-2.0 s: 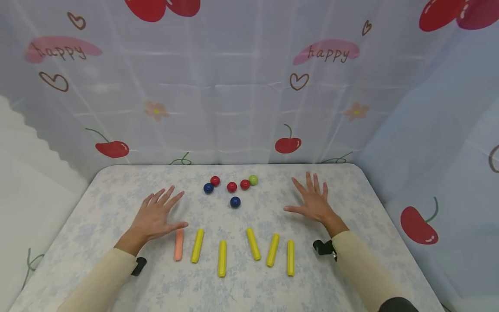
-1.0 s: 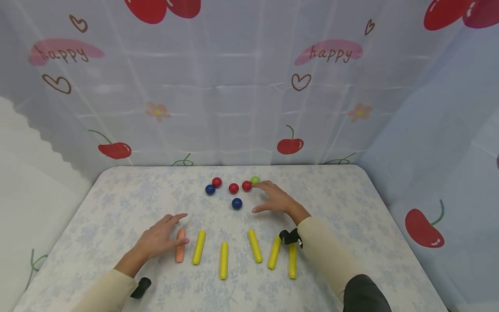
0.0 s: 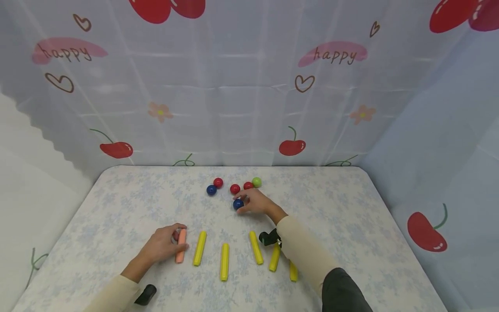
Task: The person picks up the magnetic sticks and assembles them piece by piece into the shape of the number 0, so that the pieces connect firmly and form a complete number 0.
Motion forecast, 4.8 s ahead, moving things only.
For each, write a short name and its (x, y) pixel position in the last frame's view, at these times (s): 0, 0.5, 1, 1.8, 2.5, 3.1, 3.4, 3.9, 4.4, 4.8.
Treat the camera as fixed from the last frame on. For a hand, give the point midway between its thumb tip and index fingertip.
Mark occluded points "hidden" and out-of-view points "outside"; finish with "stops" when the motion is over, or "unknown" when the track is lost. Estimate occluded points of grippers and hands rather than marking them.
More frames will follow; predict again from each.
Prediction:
pink magnetic stick: (181, 246) (180, 240) (186, 224) (215, 205) (222, 197) stops
left hand: (190, 238) (187, 234) (195, 219) (220, 204) (228, 197) stops
right hand: (237, 206) (238, 205) (238, 205) (238, 205) (239, 204) (240, 204) (242, 200) (242, 196) stops

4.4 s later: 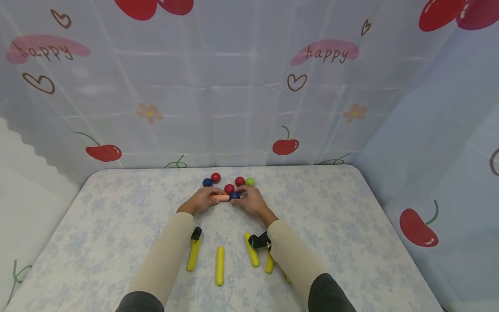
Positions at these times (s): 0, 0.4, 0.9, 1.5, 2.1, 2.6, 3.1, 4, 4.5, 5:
blue magnetic ball: (207, 183) (207, 183) (207, 183) (211, 182) (205, 185) (197, 189) (196, 196) stops
left hand: (224, 197) (224, 198) (212, 187) (213, 184) (208, 185) (203, 189) (202, 194) (201, 196) (195, 207) (202, 231)

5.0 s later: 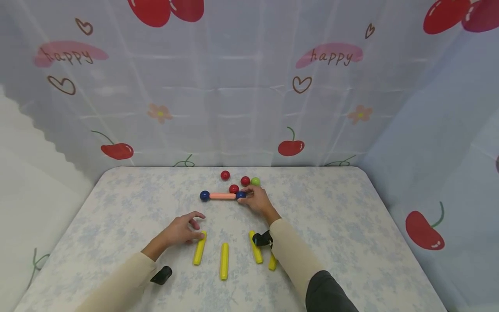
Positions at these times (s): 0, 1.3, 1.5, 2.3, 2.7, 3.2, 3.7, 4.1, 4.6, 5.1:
yellow magnetic stick: (200, 248) (200, 242) (200, 238) (198, 220) (198, 215) stops
left hand: (208, 227) (207, 235) (206, 230) (201, 213) (201, 211) (202, 208) (203, 208) (202, 209) (202, 207) (207, 190)

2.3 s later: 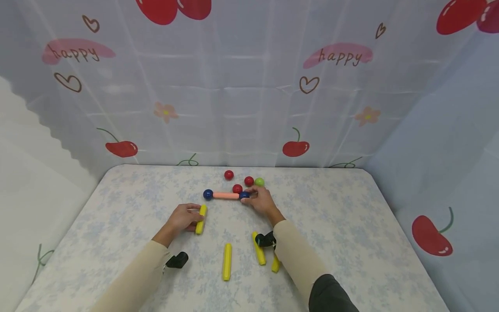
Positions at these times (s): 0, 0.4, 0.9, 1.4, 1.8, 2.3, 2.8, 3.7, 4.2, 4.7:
left hand: (204, 213) (204, 210) (205, 208) (206, 208) (206, 209) (205, 206) (210, 190) (233, 174) (232, 179) (226, 178)

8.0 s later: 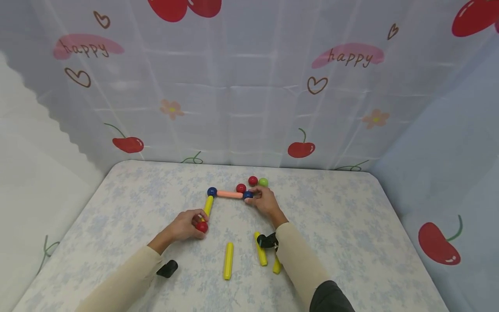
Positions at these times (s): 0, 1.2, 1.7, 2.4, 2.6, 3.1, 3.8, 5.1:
yellow magnetic stick: (228, 261) (228, 261) (228, 261) (223, 260) (218, 258) (204, 262) (195, 251) (197, 251)
left hand: (209, 229) (228, 238) (236, 251) (231, 252) (227, 250) (214, 252) (201, 243) (193, 230)

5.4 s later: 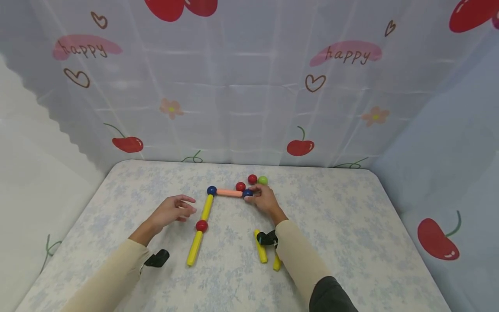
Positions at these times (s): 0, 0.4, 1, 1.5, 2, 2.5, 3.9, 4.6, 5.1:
red magnetic ball: (240, 186) (240, 186) (240, 186) (241, 186) (237, 183) (228, 185) (182, 265) (186, 273) (189, 272)
left hand: (197, 206) (218, 187) (239, 182) (245, 185) (242, 183) (233, 188) (189, 266) (190, 272) (194, 270)

